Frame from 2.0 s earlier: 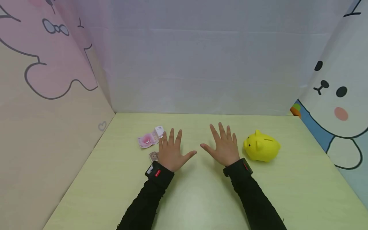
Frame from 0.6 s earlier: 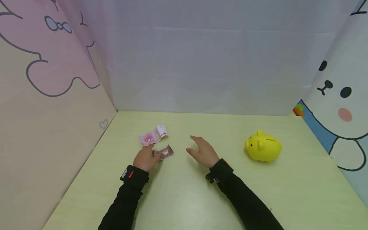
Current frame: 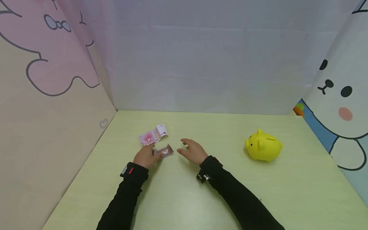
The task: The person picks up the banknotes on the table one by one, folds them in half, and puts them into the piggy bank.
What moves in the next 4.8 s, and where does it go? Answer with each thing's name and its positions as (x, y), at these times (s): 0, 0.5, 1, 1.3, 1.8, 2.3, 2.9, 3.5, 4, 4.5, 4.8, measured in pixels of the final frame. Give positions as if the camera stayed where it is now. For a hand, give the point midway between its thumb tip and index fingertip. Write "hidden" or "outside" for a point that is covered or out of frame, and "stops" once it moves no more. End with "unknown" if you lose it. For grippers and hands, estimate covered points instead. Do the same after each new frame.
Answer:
brown banknote: (163, 153) (164, 154) (167, 155) (171, 155) (176, 152) (183, 147) (194, 142) (204, 136) (203, 133) stops
left hand: (157, 151) (156, 151) (161, 151) (165, 150) (170, 146) (176, 143) (184, 139) (191, 135) stops
right hand: (178, 145) (175, 146) (176, 149) (177, 150) (184, 148) (193, 145) (205, 139) (216, 132) stops

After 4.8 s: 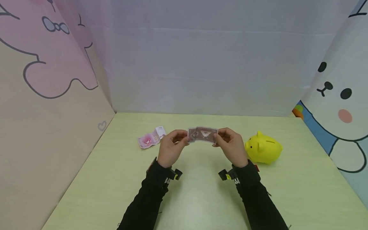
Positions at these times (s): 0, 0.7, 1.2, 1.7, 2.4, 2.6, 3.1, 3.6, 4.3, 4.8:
left hand: (189, 136) (196, 140) (200, 142) (202, 143) (203, 144) (204, 144) (202, 144) (194, 135) (196, 139) (195, 139)
right hand: (213, 136) (207, 138) (202, 140) (200, 140) (201, 140) (203, 140) (206, 139) (206, 139) (204, 140) (203, 140)

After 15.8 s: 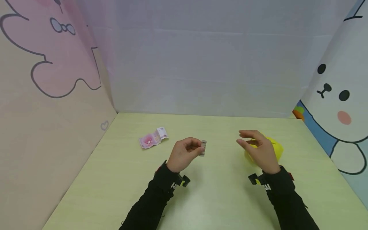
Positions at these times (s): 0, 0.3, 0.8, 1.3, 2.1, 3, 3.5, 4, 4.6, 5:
yellow piggy bank: (265, 150) (265, 150) (265, 150) (264, 149) (253, 151) (235, 152) (224, 154) (216, 155) (208, 158) (205, 160)
right hand: (239, 137) (258, 138) (266, 144) (267, 147) (257, 148) (238, 150) (227, 151) (217, 153) (208, 156) (205, 157)

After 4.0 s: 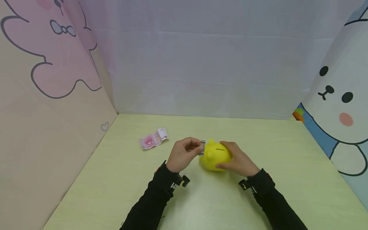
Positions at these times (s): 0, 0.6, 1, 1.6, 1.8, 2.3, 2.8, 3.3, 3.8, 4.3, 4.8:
yellow piggy bank: (216, 157) (208, 160) (205, 161) stops
right hand: (217, 154) (208, 157) (206, 158) (202, 161) stops

